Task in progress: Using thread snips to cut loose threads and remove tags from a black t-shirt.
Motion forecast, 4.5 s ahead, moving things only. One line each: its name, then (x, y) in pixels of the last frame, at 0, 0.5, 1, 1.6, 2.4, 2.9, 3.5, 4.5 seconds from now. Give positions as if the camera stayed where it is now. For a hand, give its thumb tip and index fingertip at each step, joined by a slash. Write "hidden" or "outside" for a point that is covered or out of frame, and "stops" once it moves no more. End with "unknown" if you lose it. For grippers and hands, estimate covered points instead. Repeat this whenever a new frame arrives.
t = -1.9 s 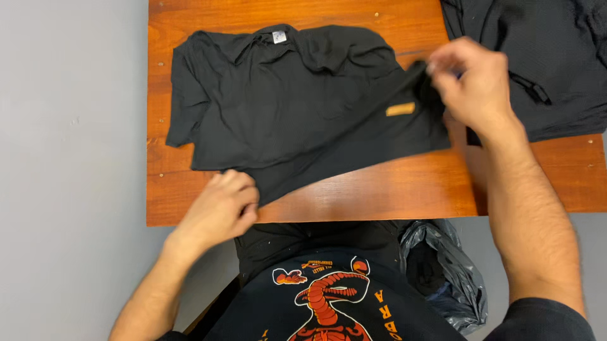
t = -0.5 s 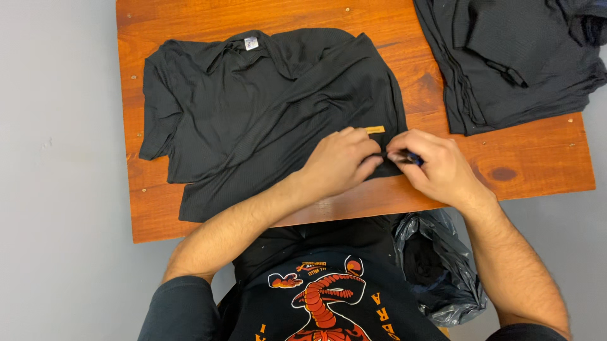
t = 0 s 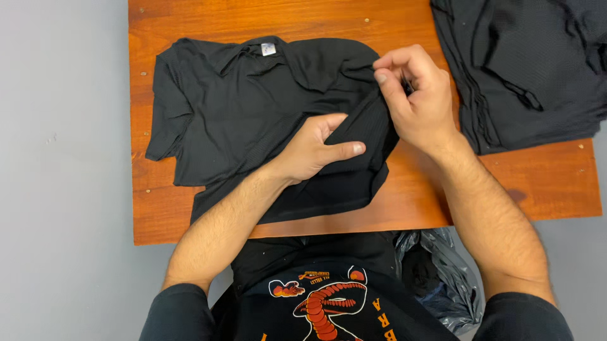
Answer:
black ribbed t-shirt: (275, 128) (270, 116) (268, 114) (271, 111) stops
blue-handled thread snips: (408, 85) (394, 117) (386, 123) (373, 136) (377, 142) (375, 129) (369, 138) (368, 140)
left hand: (364, 150)/(357, 146) (334, 125)/(338, 122) (341, 134)/(334, 120) (341, 134)/(331, 123) (343, 138)/(335, 128) (342, 139)/(332, 132) (345, 146)/(335, 137) (346, 149)/(338, 134)
right hand: (383, 75)/(383, 73) (355, 121)/(361, 105) (348, 131)/(356, 121) (355, 138)/(364, 115) (360, 139)/(368, 130) (376, 132)/(379, 124) (373, 133)/(369, 135) (373, 136)/(368, 136)

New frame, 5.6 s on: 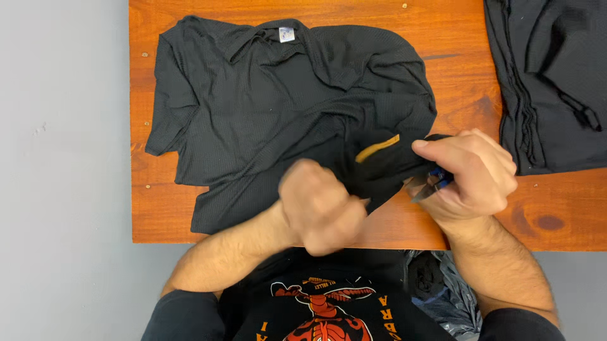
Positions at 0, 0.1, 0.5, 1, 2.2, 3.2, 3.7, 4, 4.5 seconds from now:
black ribbed t-shirt: (289, 121) (290, 120) (281, 123) (280, 121) stops
blue-handled thread snips: (433, 181) (435, 181) (373, 200) (416, 181) (396, 186) (393, 173) (390, 174) (382, 170) (380, 173)
left hand: (353, 199)/(355, 207) (390, 210)/(383, 224) (365, 173)/(370, 159) (358, 167)/(358, 158) (360, 159)/(345, 141) (352, 159)/(324, 162) (353, 160)/(325, 162) (351, 158)/(328, 155) (351, 165)/(326, 155)
right hand: (412, 157)/(421, 151) (411, 163)/(425, 151) (367, 183)/(367, 171) (371, 176)/(383, 152) (371, 153)/(384, 167) (369, 172)/(381, 162) (367, 171)/(376, 162) (366, 165)/(373, 159) (364, 170)/(372, 167)

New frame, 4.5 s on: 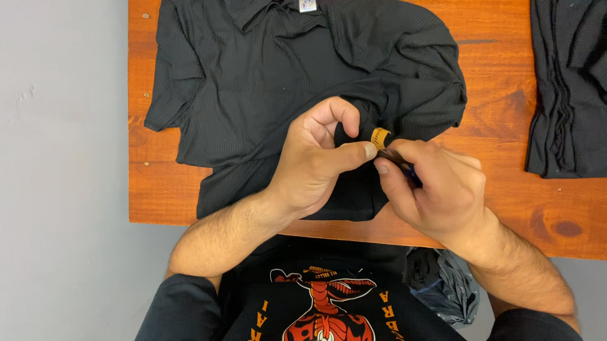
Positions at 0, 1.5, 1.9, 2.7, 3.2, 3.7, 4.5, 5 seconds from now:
left hand: (374, 155)/(348, 142) (377, 160)/(348, 145) (377, 162)/(347, 146) (383, 150)/(342, 143) (385, 153)/(342, 151) (383, 155)/(336, 152) stops
right hand: (384, 161)/(393, 158) (390, 162)/(399, 160) (391, 162)/(399, 163) (401, 160)/(401, 161) (402, 160)/(404, 163) (400, 158)/(404, 165) (405, 152)/(406, 154) (404, 154)/(404, 155)

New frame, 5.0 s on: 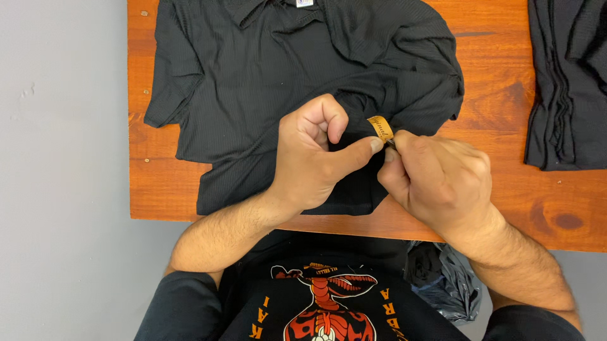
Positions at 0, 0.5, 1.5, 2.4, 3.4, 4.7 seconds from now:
blue-handled thread snips: (396, 152) (402, 157) (406, 157) (417, 167) (417, 163) (421, 168)
left hand: (378, 143)/(328, 146) (374, 143)/(326, 146) (380, 148)/(338, 149) (372, 141)/(357, 139) (373, 139)/(360, 135) (377, 152)/(370, 136)
right hand: (401, 148)/(401, 150) (397, 154)/(400, 156) (399, 154)/(399, 152) (392, 165)/(387, 162) (392, 159)/(387, 154) (393, 166)/(398, 161)

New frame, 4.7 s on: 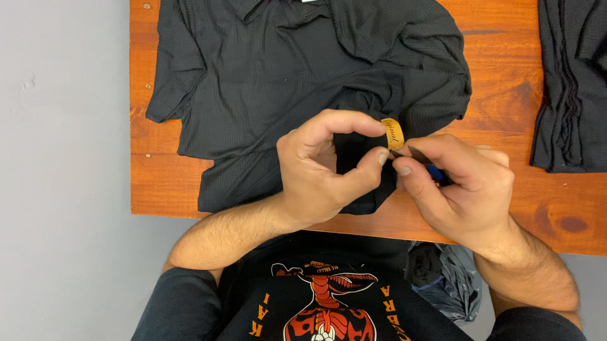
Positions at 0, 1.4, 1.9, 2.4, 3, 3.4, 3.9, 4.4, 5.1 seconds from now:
blue-handled thread snips: (427, 168) (433, 175) (415, 177) (409, 169) (416, 173) (415, 173) (415, 169) (414, 171) (407, 172)
left hand: (383, 151)/(376, 134) (393, 159)/(393, 154) (397, 159)/(398, 162) (394, 153)/(397, 159) (403, 157)/(414, 149) (382, 157)/(408, 147) (392, 156)/(402, 146) (391, 157)/(402, 150) (372, 166)/(400, 155)
right hand: (399, 165)/(404, 160) (399, 174)/(420, 168) (429, 170)/(433, 202) (421, 163)/(429, 206) (431, 163)/(434, 208) (432, 157)/(427, 209) (435, 154)/(426, 206) (431, 156)/(424, 206) (420, 162)/(424, 206)

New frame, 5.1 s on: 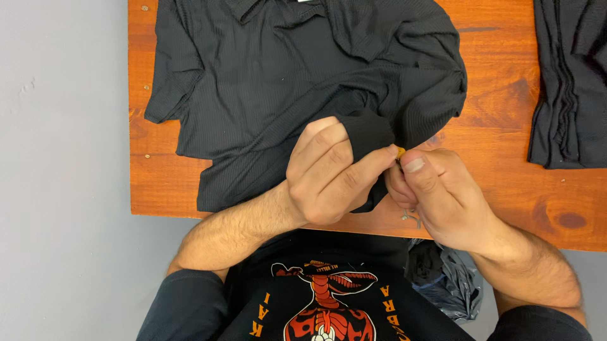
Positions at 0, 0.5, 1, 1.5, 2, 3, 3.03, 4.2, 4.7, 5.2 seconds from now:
blue-handled thread snips: (402, 170) (416, 169) (432, 164) (441, 166) (411, 168) (410, 170) (410, 170) (411, 172) (405, 170) (402, 162)
left hand: (366, 164)/(394, 153) (375, 161)/(392, 152) (381, 153)/(384, 147) (391, 151)/(389, 146) (383, 158)/(379, 149) (381, 155)/(378, 149) (381, 155)/(378, 149) (381, 159)/(380, 153) (380, 156)/(383, 152) (384, 162)/(388, 150)
right hand: (414, 160)/(420, 204) (433, 152)/(426, 202) (412, 167)/(399, 175) (438, 165)/(409, 162) (404, 175)/(390, 195) (398, 176)/(404, 191) (398, 176)/(401, 189) (397, 176)/(404, 194) (395, 173)/(393, 178) (420, 155)/(407, 191)

